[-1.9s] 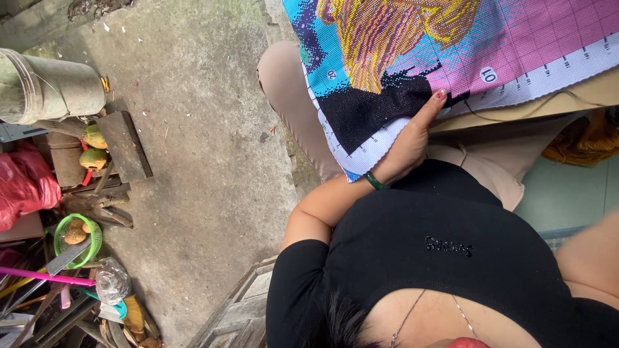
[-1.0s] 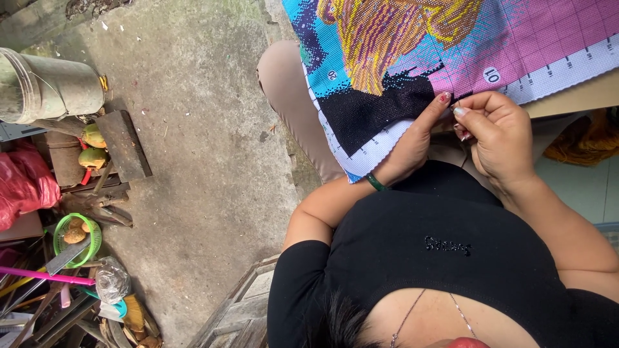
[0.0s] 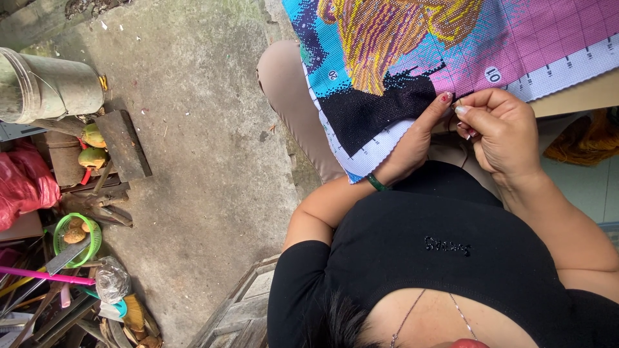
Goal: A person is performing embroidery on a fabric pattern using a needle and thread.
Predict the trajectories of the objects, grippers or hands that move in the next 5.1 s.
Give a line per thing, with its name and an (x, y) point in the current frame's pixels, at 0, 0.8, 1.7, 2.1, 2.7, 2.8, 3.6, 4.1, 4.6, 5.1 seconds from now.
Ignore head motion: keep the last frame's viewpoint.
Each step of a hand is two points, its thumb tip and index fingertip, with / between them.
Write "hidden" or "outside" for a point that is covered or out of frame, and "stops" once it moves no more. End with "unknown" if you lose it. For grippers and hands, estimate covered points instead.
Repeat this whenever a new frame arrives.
needle with black thread: (457, 102) (453, 105) (541, 107) (570, 99) (454, 106) (454, 106) (455, 103) (451, 106) (450, 94) (508, 105)
left hand: (445, 100)/(467, 106) (442, 97)/(458, 93) (440, 95)/(446, 92) (439, 95)/(444, 92) (443, 98)/(462, 104) (443, 98)/(463, 102) (443, 99)/(466, 105) (440, 97)/(458, 100) (437, 97)/(463, 99) (438, 93)/(448, 97)
right hand: (463, 111)/(463, 104) (458, 108)/(462, 111) (610, 149)/(595, 150) (611, 130)/(592, 116) (460, 115)/(458, 106) (461, 114)/(459, 106) (464, 110)/(462, 102) (457, 110)/(460, 111) (452, 91)/(451, 82) unknown

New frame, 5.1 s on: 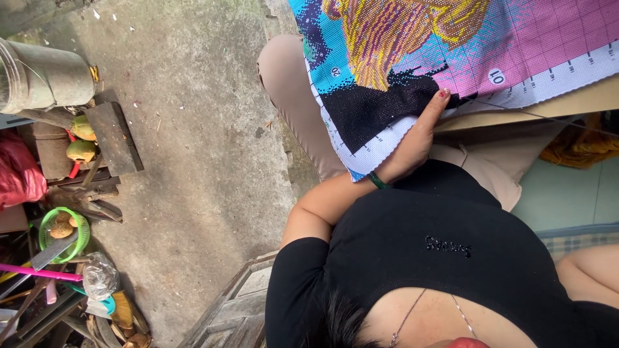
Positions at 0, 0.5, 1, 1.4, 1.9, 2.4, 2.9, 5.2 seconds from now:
needle with black thread: (513, 107) (573, 120) (462, 107) (461, 107) (460, 106) (458, 107) (457, 106) hidden
left hand: (442, 94)/(451, 98) (442, 97)/(450, 88) (446, 97)/(464, 99) (447, 97)/(468, 103) (446, 99)/(467, 100) (449, 97)/(467, 100) (446, 96)/(466, 97) (443, 95)/(449, 91)

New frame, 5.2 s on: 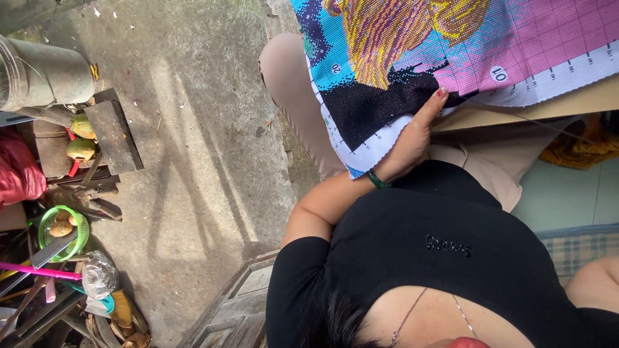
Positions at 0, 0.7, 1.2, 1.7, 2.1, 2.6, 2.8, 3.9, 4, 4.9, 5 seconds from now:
needle with black thread: hidden (461, 109) (458, 108) (457, 107) (454, 105) (454, 102) (451, 98) (546, 115) (557, 117) (460, 110) (456, 111)
left hand: (440, 95)/(447, 91) (444, 101)/(461, 99) (445, 101)/(463, 103) (445, 99)/(463, 106) (443, 99)/(460, 101) (444, 99)/(459, 103) (439, 98)/(456, 105) (441, 91)/(453, 83) (437, 97)/(455, 91) (443, 99)/(459, 99) (443, 99)/(459, 100)

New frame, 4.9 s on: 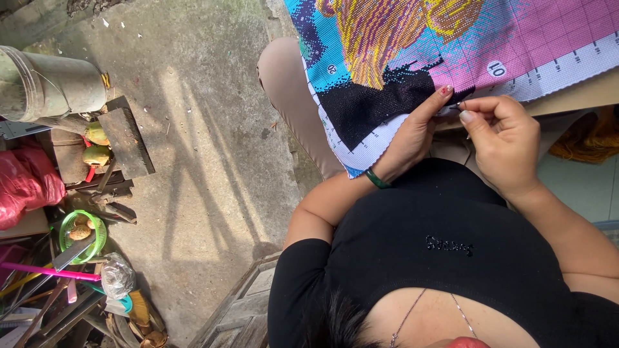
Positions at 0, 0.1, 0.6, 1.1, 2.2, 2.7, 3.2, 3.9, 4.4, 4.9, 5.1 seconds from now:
needle with black thread: (460, 106) (456, 108) (459, 113) (450, 115) (460, 101) (459, 100) (455, 100) (508, 85) (540, 90) (569, 94) (564, 91)
left hand: (444, 95)/(460, 95) (443, 95)/(460, 96) (444, 99)/(460, 94) (446, 102)/(460, 98) (441, 97)/(458, 93) (444, 96)/(464, 95) (442, 93)/(458, 91) (436, 91)/(459, 89) (437, 85)/(452, 80) (439, 87)/(452, 83) (438, 95)/(457, 90)
right hand: (466, 116)/(465, 107) (461, 118)/(459, 110) (480, 123)/(479, 97) (453, 127)/(443, 113) (465, 110)/(464, 103) (465, 106)/(466, 102) (461, 103)/(464, 105) (520, 91)/(522, 99) unknown

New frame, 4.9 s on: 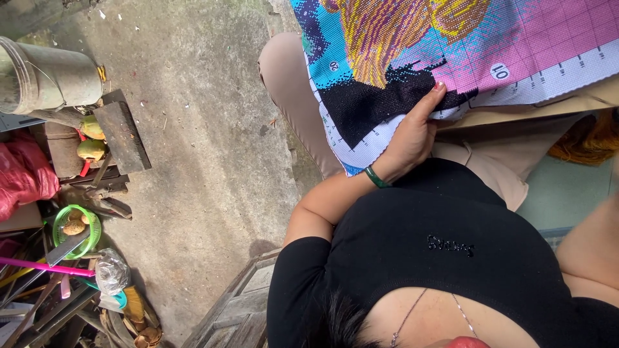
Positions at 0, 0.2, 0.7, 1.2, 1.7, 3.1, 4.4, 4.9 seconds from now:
needle with black thread: (571, 98) (565, 94) (481, 82) (449, 121) (461, 108) (459, 104) (465, 92) (506, 95)
left hand: (440, 88)/(453, 85) (439, 96)/(459, 92) (443, 99)/(460, 92) (448, 98)/(465, 106) (446, 100)/(464, 100) (445, 97)/(464, 98) (439, 105)/(451, 90) (439, 94)/(442, 91)
right hand: (534, 115)/(553, 86) (454, 115)/(475, 79) (492, 68)/(490, 76) (444, 131)/(452, 123) (463, 118)/(466, 106) (463, 112)/(464, 106) (481, 85)/(480, 89) unknown

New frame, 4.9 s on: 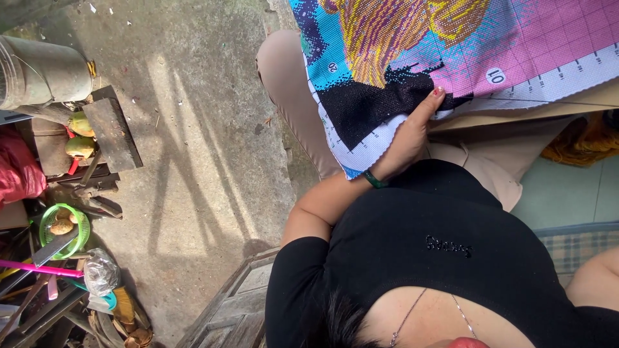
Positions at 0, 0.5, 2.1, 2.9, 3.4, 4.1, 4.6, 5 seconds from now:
colorful cross-stitch fabric: (440, 57) (439, 58) (442, 59) (437, 55) (428, 19) (507, 28) stops
needle with black thread: (505, 96) (545, 100) (528, 66) hidden hidden outside (605, 26) (557, 32)
left hand: (438, 95)/(441, 91) (436, 99)/(441, 91) (447, 110)/(459, 105) (442, 99)/(442, 101) (425, 139)/(423, 115) (533, 101)/(550, 66) (570, 51)/(584, 16) (550, 54)/(548, 34)

